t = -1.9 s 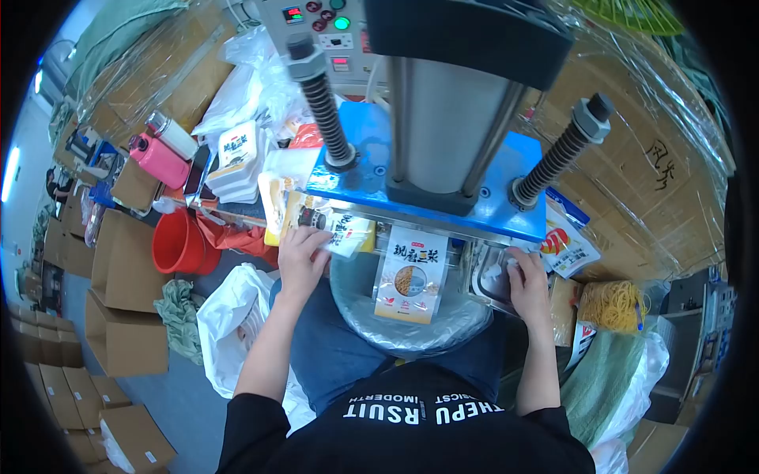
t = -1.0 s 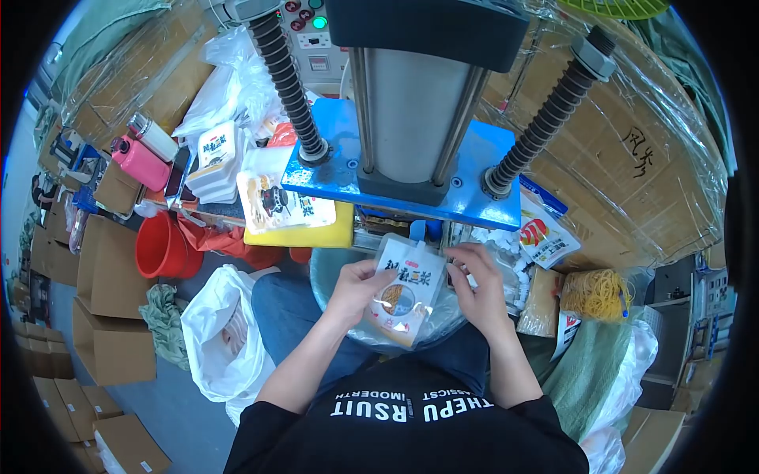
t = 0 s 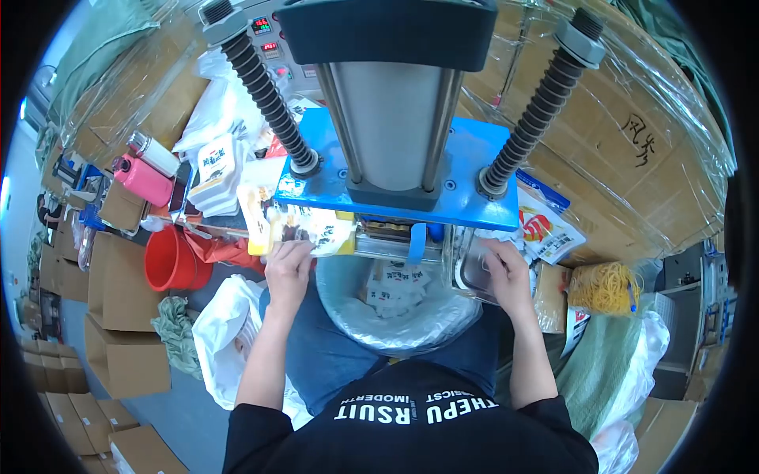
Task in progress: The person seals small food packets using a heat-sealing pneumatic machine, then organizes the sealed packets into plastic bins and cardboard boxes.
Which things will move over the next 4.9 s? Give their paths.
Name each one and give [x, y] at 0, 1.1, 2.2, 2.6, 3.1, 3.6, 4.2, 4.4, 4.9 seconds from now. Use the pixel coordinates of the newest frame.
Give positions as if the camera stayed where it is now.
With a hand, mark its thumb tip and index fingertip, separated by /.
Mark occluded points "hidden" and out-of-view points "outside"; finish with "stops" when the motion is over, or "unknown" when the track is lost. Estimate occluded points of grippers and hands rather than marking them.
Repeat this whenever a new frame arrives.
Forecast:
printed food pouch: [308, 230] [393, 276] hidden hidden hidden hidden hidden hidden hidden
printed food pouch: hidden [285, 213] [398, 326] [395, 278] [392, 273] hidden hidden hidden hidden
printed food pouch: hidden hidden [287, 212] [287, 212] [309, 237] [392, 305] [396, 276] stops
white plastic spout: hidden [497, 267] [424, 280] hidden hidden hidden hidden hidden hidden
white plastic spout: hidden hidden hidden hidden [493, 257] [426, 296] hidden hidden hidden
left hand: [306, 254]/[309, 245] [380, 257]/[383, 257] [393, 316]/[396, 315] [385, 257]/[388, 255] [305, 258]/[304, 246] [379, 313]/[376, 306] [386, 258]/[389, 255] [365, 256]/[368, 254] [299, 247]/[301, 236]
right hand: [490, 255]/[486, 243] [498, 276]/[499, 263] [429, 293]/[422, 277] [501, 268]/[502, 255] [495, 263]/[496, 251] [431, 298]/[421, 287] [505, 282]/[507, 265] [501, 265]/[503, 249] [494, 267]/[490, 256]

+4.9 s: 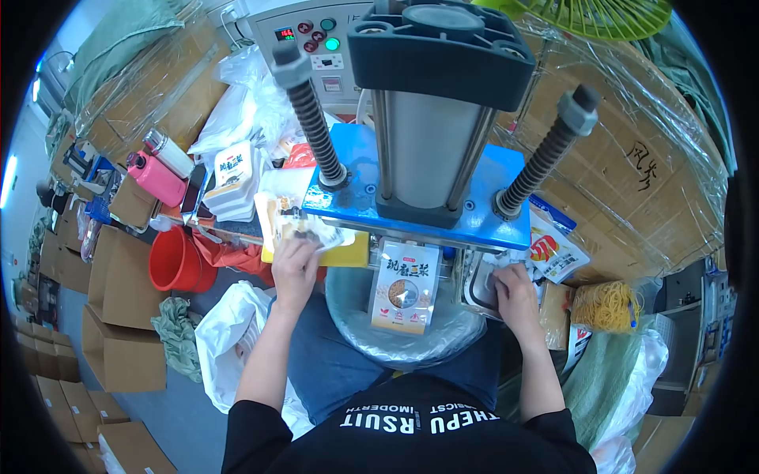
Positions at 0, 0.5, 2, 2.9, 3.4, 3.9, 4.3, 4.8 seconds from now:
printed food pouch: [308, 230] [387, 292] [405, 285] hidden hidden hidden hidden hidden
printed food pouch: hidden [311, 226] [318, 229] [408, 288] [405, 288] hidden hidden hidden
printed food pouch: hidden hidden hidden [307, 223] [326, 249] [318, 240] [367, 278] [409, 335]
white plastic spout: [496, 278] [454, 301] hidden hidden hidden hidden hidden hidden
white plastic spout: hidden hidden hidden hidden [502, 272] [464, 288] [451, 308] [434, 289]
left hand: [315, 257]/[318, 246] [374, 307]/[373, 294] [323, 264]/[324, 252] [399, 270]/[403, 269] [327, 279]/[327, 254] [320, 267]/[325, 255] [348, 289]/[352, 283] [408, 328]/[412, 324]
right hand: [501, 284]/[498, 273] [460, 301]/[454, 291] [492, 281]/[490, 265] [493, 275]/[493, 265] [502, 271]/[501, 262] [467, 289]/[464, 278] [455, 306]/[451, 298] [437, 308]/[433, 286]

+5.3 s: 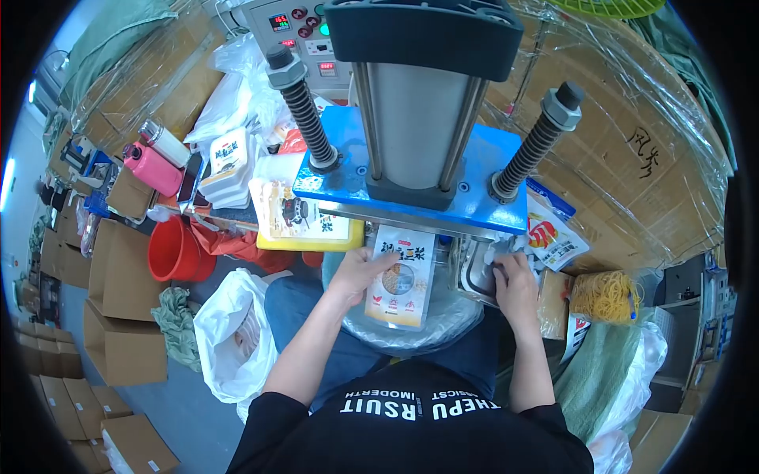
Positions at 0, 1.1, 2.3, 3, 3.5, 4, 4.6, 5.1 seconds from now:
printed food pouch: [305, 214] [412, 315] [398, 273] hidden hidden hidden hidden hidden
printed food pouch: hidden [303, 207] [311, 222] [399, 280] [395, 283] [388, 277] hidden hidden
printed food pouch: hidden hidden hidden [302, 209] [302, 209] [307, 215] [395, 293] [420, 316]
white plastic spout: hidden hidden [478, 267] [407, 228] hidden hidden hidden hidden
left hand: [393, 253]/[397, 252] [400, 316]/[400, 314] [319, 246]/[316, 236] [389, 259]/[393, 259] [381, 251]/[377, 247] [312, 250]/[309, 236] [388, 302]/[392, 289] [414, 318]/[410, 314]
right hand: [499, 273]/[500, 255] [435, 296]/[432, 271] [480, 266]/[480, 254] [474, 279]/[472, 259] [510, 256]/[512, 248] [511, 263]/[516, 252] [458, 294]/[446, 278] [460, 289]/[453, 267]

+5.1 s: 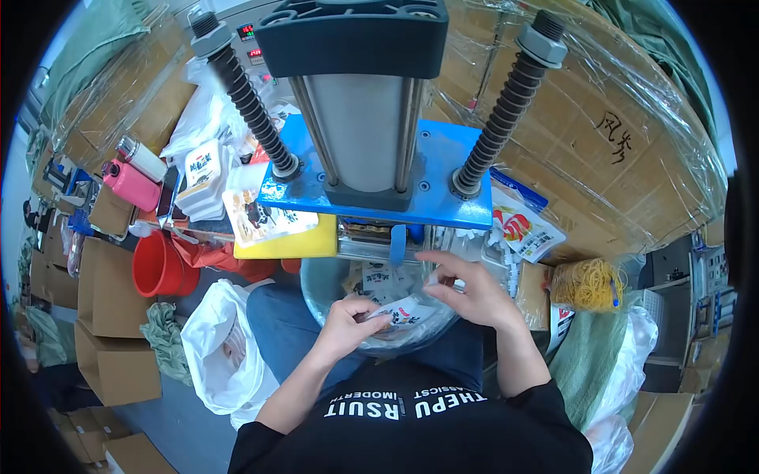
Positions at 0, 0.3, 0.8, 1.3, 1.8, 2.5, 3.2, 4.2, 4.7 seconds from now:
printed food pouch: [396, 316] [391, 322] [379, 276] [376, 275] hidden hidden hidden hidden hidden
printed food pouch: [273, 216] [273, 216] [273, 216] [286, 239] [290, 228] [387, 313] [377, 275] hidden hidden
printed food pouch: hidden hidden hidden hidden hidden [276, 217] [276, 217] [382, 319] [377, 275]
white plastic spout: [432, 280] [409, 278] hidden hidden hidden hidden hidden hidden hidden
white plastic spout: hidden hidden hidden hidden [471, 260] [402, 263] hidden hidden hidden
white plastic spout: hidden hidden hidden hidden hidden hidden [457, 250] [404, 275] hidden
left hand: [389, 318]/[386, 315] [383, 317]/[386, 316] [369, 259]/[373, 258] [300, 276]/[294, 249] [286, 247]/[286, 240] [376, 305]/[381, 305] [295, 235]/[277, 212] [378, 317]/[381, 315] [368, 261]/[373, 259]
right hand: [431, 287]/[423, 265] [416, 292]/[418, 261] [484, 261]/[485, 243] [470, 266]/[471, 254] [477, 267]/[475, 248] [416, 284]/[417, 259] [463, 260]/[464, 243] [409, 289]/[401, 271] [469, 266]/[465, 255]

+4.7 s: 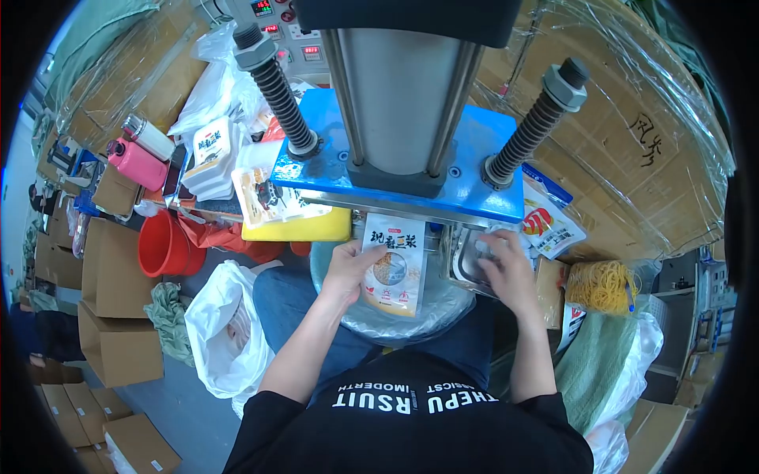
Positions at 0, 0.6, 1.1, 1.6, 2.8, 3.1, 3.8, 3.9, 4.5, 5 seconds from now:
printed food pouch: [282, 197] [298, 214] [392, 298] [392, 262] hidden hidden hidden hidden hidden hidden
printed food pouch: hidden hidden [286, 197] [286, 197] [394, 314] [391, 263] [387, 263] [387, 263] hidden hidden
printed food pouch: hidden hidden hidden hidden [286, 196] [286, 196] [296, 215] [309, 222] [393, 287] [390, 262]
printed food pouch: hidden hidden hidden hidden hidden hidden hidden hidden [284, 195] [305, 216]
white plastic spout: [483, 246] [491, 249] [423, 276] hidden hidden hidden hidden hidden hidden hidden
white plastic spout: hidden hidden hidden [497, 246] [420, 268] [397, 213] hidden hidden hidden hidden
white plastic spout: hidden hidden hidden hidden hidden hidden [486, 255] [473, 265] [402, 228] hidden
left hand: [384, 248]/[389, 246] [299, 235]/[299, 227] [383, 305]/[383, 301] [378, 238]/[384, 238] [388, 308]/[391, 303] [380, 242]/[385, 240] [296, 240]/[298, 226] [306, 243]/[304, 231] [384, 270]/[388, 269] [316, 214]/[303, 191]
right hand: [488, 258]/[485, 247] [489, 257]/[486, 242] [419, 287]/[416, 270] [504, 255]/[504, 238] [421, 285]/[417, 256] [493, 258]/[491, 238] [486, 258]/[485, 242] [476, 261]/[474, 250] [457, 264]/[456, 239] [496, 251]/[495, 236]

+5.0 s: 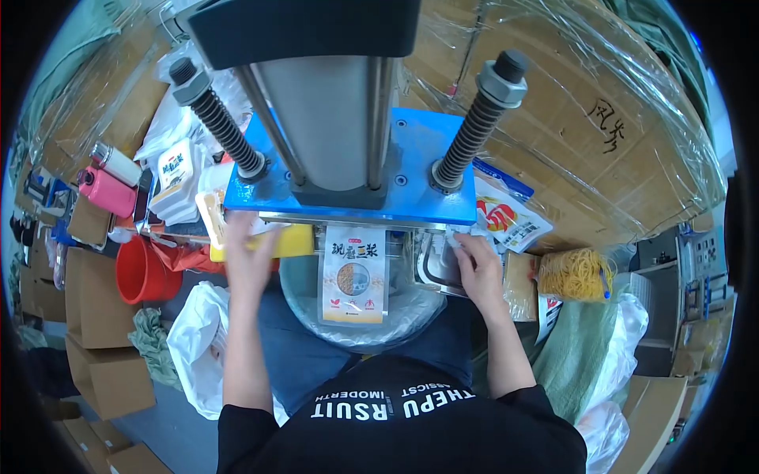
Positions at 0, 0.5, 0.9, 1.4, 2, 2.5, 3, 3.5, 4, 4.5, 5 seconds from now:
printed food pouch: [266, 234] [290, 254] [363, 326] [357, 273] [354, 270] hidden hidden hidden hidden hidden hidden
printed food pouch: hidden [243, 216] [243, 216] [243, 216] [260, 230] [352, 302] [364, 297] [353, 273] [353, 273] hidden hidden
printed food pouch: hidden hidden hidden hidden hidden [244, 217] [244, 217] [244, 217] [252, 223] [359, 325] [364, 317]
white plastic spout: [453, 241] [424, 276] [384, 288] hidden hidden hidden hidden hidden hidden hidden hidden
white plastic spout: hidden hidden hidden hidden [462, 240] [387, 292] [371, 240] hidden hidden hidden hidden
white plastic spout: hidden hidden hidden hidden hidden hidden hidden hidden [456, 241] [390, 281] [390, 270]
left hand: [276, 231]/[262, 209] [291, 271]/[286, 262] [358, 324]/[361, 316] [348, 255]/[351, 249] [258, 252]/[259, 242] [344, 312]/[345, 302] [353, 288]/[358, 285] [330, 256]/[329, 257] [261, 255]/[261, 247] [363, 320]/[356, 325] [364, 316]/[364, 315]
right hand: [460, 251]/[458, 237] [433, 270]/[427, 267] [390, 290]/[380, 275] [457, 248]/[463, 236] [457, 246]/[461, 228] [386, 289]/[388, 279] [431, 256]/[431, 236] [461, 237]/[461, 224] [455, 246]/[456, 231] [388, 291]/[381, 274] [392, 283]/[388, 259]

